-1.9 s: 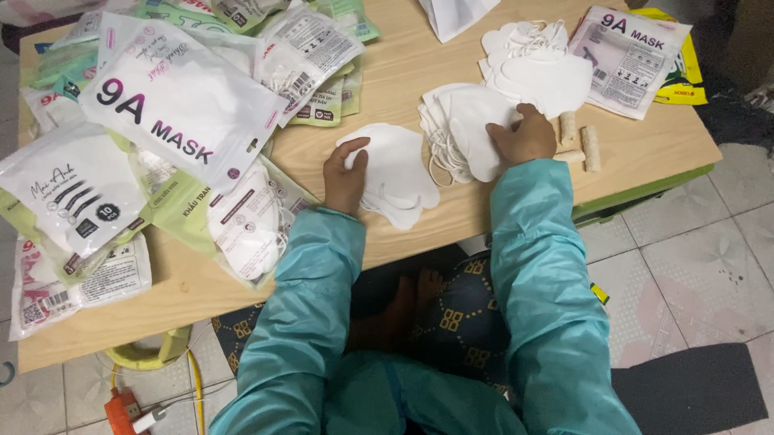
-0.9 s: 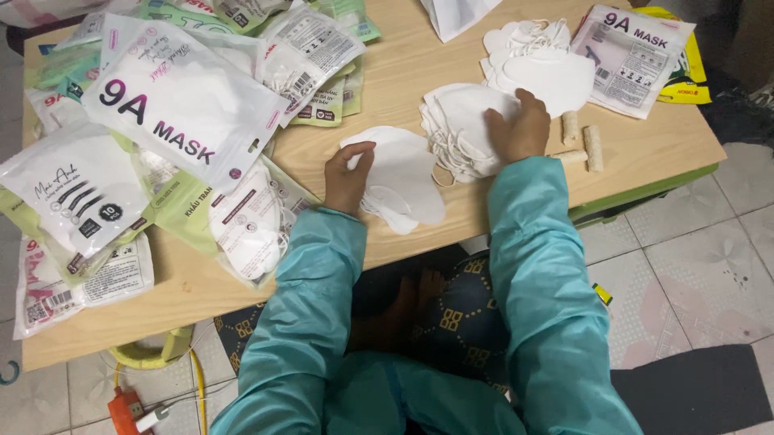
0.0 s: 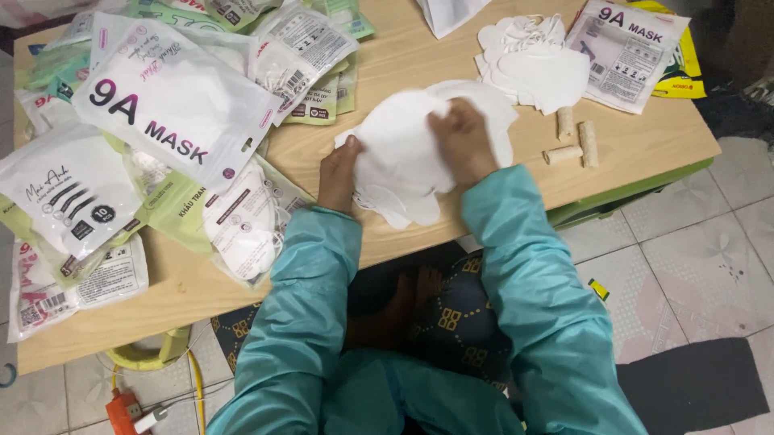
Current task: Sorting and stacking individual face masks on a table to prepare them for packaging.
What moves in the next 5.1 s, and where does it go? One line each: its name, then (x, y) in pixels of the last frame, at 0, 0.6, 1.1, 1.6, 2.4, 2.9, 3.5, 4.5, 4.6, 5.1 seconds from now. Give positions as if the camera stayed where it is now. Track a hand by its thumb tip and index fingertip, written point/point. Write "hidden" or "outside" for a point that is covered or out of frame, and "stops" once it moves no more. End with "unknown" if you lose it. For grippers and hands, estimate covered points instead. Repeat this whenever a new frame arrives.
white folded face mask: (405, 139) (389, 188) (389, 188) hidden hidden hidden hidden hidden hidden hidden
white folded face mask: hidden (475, 120) (431, 133) (396, 171) hidden hidden hidden hidden hidden hidden
white folded face mask: hidden hidden hidden (469, 117) (407, 134) (381, 154) (404, 178) hidden hidden hidden
white folded face mask: hidden hidden hidden hidden hidden (460, 109) (465, 85) (403, 175) stops
white folded face mask: hidden hidden hidden hidden hidden hidden hidden (477, 119) (478, 119) (498, 95)
left hand: (358, 139)/(370, 145) (361, 150)/(362, 153) (351, 136)/(366, 149) (363, 146)/(365, 135) (351, 143)/(355, 144) (344, 140)/(327, 123) (367, 158)/(368, 138) (372, 156)/(370, 138) (370, 158)/(366, 131) (372, 155)/(378, 150)
right hand: (435, 112)/(437, 112) (492, 120)/(512, 108) (463, 97)/(464, 93) (495, 107)/(514, 92) (434, 119)/(440, 115) (477, 104)/(491, 91) (489, 91)/(494, 93) (504, 119)/(514, 112) (499, 116)/(514, 109) (519, 87)/(533, 99)

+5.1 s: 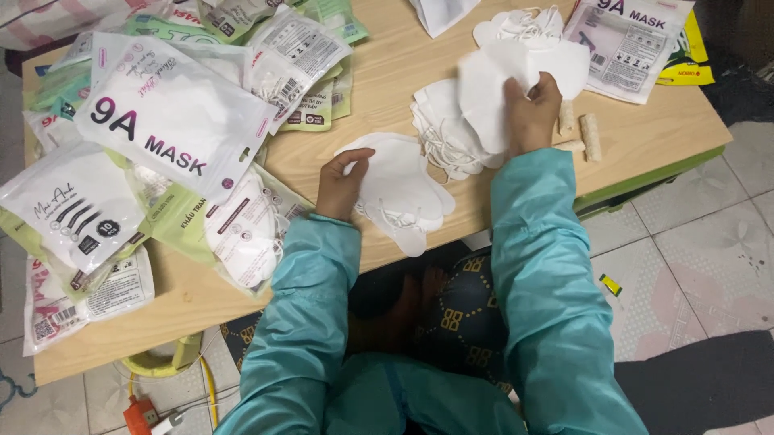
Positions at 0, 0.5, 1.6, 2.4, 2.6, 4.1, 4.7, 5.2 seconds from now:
white folded face mask: (491, 91) (395, 177) (395, 177) hidden hidden hidden hidden hidden
white folded face mask: hidden (471, 99) (472, 102) (387, 159) (394, 157) hidden hidden hidden
white folded face mask: hidden hidden hidden (459, 113) (458, 108) (390, 174) hidden hidden
white folded face mask: hidden hidden hidden hidden hidden (444, 133) (395, 180) (395, 180)
white folded face mask: hidden hidden hidden hidden hidden hidden (463, 119) (413, 133)
left hand: (366, 158)/(371, 153) (365, 156)/(365, 144) (367, 161)/(372, 156) (360, 158)/(330, 123) (364, 158)/(363, 140) (353, 155)/(373, 160) (366, 167)/(345, 143) (358, 160)/(371, 161)
right hand: (512, 82)/(526, 93) (426, 129)/(431, 109) (504, 85)/(505, 74) (468, 153)/(474, 137) (470, 136)/(471, 134) (434, 179)/(428, 178) (470, 160)/(472, 146) (441, 155)/(437, 151)

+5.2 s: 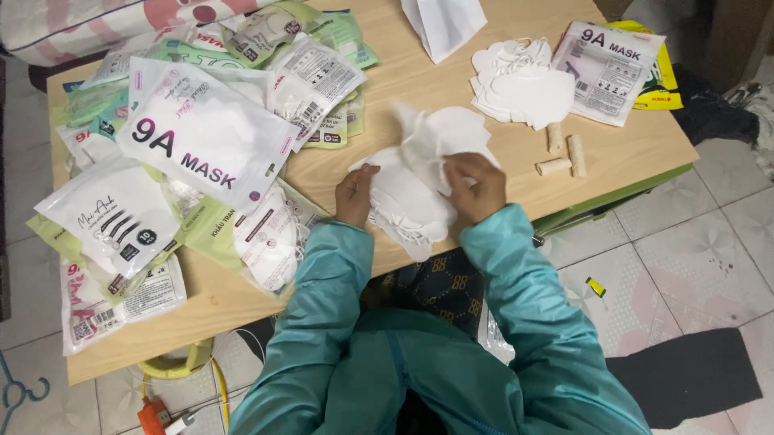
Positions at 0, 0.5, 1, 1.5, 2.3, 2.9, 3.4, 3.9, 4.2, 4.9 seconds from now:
white folded face mask: (421, 145) (399, 174) (396, 178) (394, 178) hidden hidden hidden hidden hidden hidden
white folded face mask: hidden (459, 137) (459, 137) (443, 152) (403, 187) (403, 187) hidden hidden hidden hidden
white folded face mask: hidden hidden hidden hidden (448, 134) (440, 121) (401, 183) (401, 183) hidden hidden
white folded face mask: hidden hidden hidden hidden hidden hidden (451, 138) (439, 134) (391, 173) (401, 182)
white folded face mask: hidden hidden hidden hidden hidden hidden hidden hidden (456, 141) (462, 122)
left hand: (366, 169)/(378, 169) (372, 173)/(378, 177) (366, 170)/(371, 171) (365, 171)/(370, 167) (375, 177)/(344, 146) (373, 170)/(379, 165) (373, 173)/(373, 166) (376, 175)/(379, 167) (373, 173)/(371, 164) (375, 176)/(369, 165)
right hand: (447, 165)/(443, 161) (414, 204)/(418, 184) (429, 172)/(439, 157) (467, 145)/(473, 146) (451, 165)/(468, 141) (454, 150)/(451, 138) (449, 179)/(457, 157) (454, 157)/(454, 152) (410, 195)/(404, 190) (479, 140)/(479, 136)

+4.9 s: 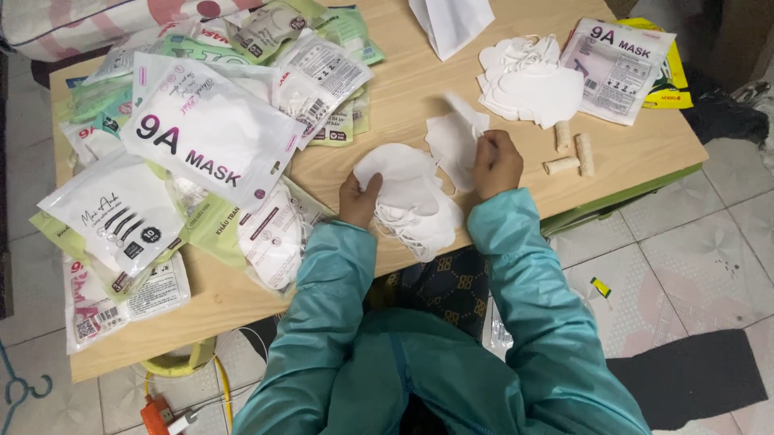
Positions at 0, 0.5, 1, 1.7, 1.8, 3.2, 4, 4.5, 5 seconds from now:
white folded face mask: (467, 121) (397, 167) (397, 169) hidden hidden hidden hidden hidden hidden
white folded face mask: hidden (460, 132) (460, 138) (396, 164) (396, 164) hidden hidden hidden hidden
white folded face mask: hidden hidden hidden (455, 135) (455, 137) (350, 166) (391, 189) (386, 188) hidden
stack of white face masks: (409, 199) (409, 199) (409, 199) (409, 199) (409, 199) (431, 170) (473, 122) (473, 137) (473, 137)
white folded face mask: hidden hidden hidden hidden hidden hidden (456, 106) (429, 112) (387, 186)
left hand: (378, 175)/(372, 164) (373, 171)/(372, 162) (373, 169)/(373, 163) (377, 171)/(372, 161) (379, 174)/(351, 154) (328, 167)/(343, 154) (365, 181)/(374, 166) (360, 176)/(371, 170) (365, 184)/(344, 156)
right hand: (483, 140)/(484, 135) (450, 161)/(450, 151) (474, 157)/(475, 151) (453, 158)/(454, 147) (452, 170)/(462, 149) (403, 216)/(415, 173) (463, 127)/(467, 109) (441, 154)/(442, 147) (461, 143)/(461, 127)

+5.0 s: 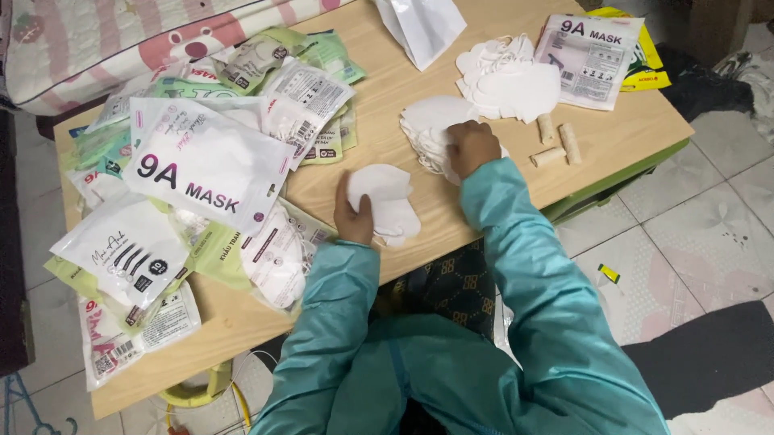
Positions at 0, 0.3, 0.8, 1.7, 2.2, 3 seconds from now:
white folded face mask: (438, 120) (438, 122) (378, 197) hidden hidden hidden
white folded face mask: hidden hidden (447, 129) (382, 198) (383, 198) hidden
white folded face mask: hidden hidden hidden (449, 134) (439, 125) (385, 187)
left hand: (362, 197)/(339, 173) (363, 196)/(362, 182) (362, 194)/(334, 182) (359, 197)/(351, 185) (360, 197)/(359, 182) (346, 187)/(359, 181)
right hand: (450, 148)/(449, 132) (450, 141)/(450, 136) (423, 177)/(419, 172) (405, 209)/(396, 204) (454, 144)/(454, 139) (405, 191)/(405, 186)

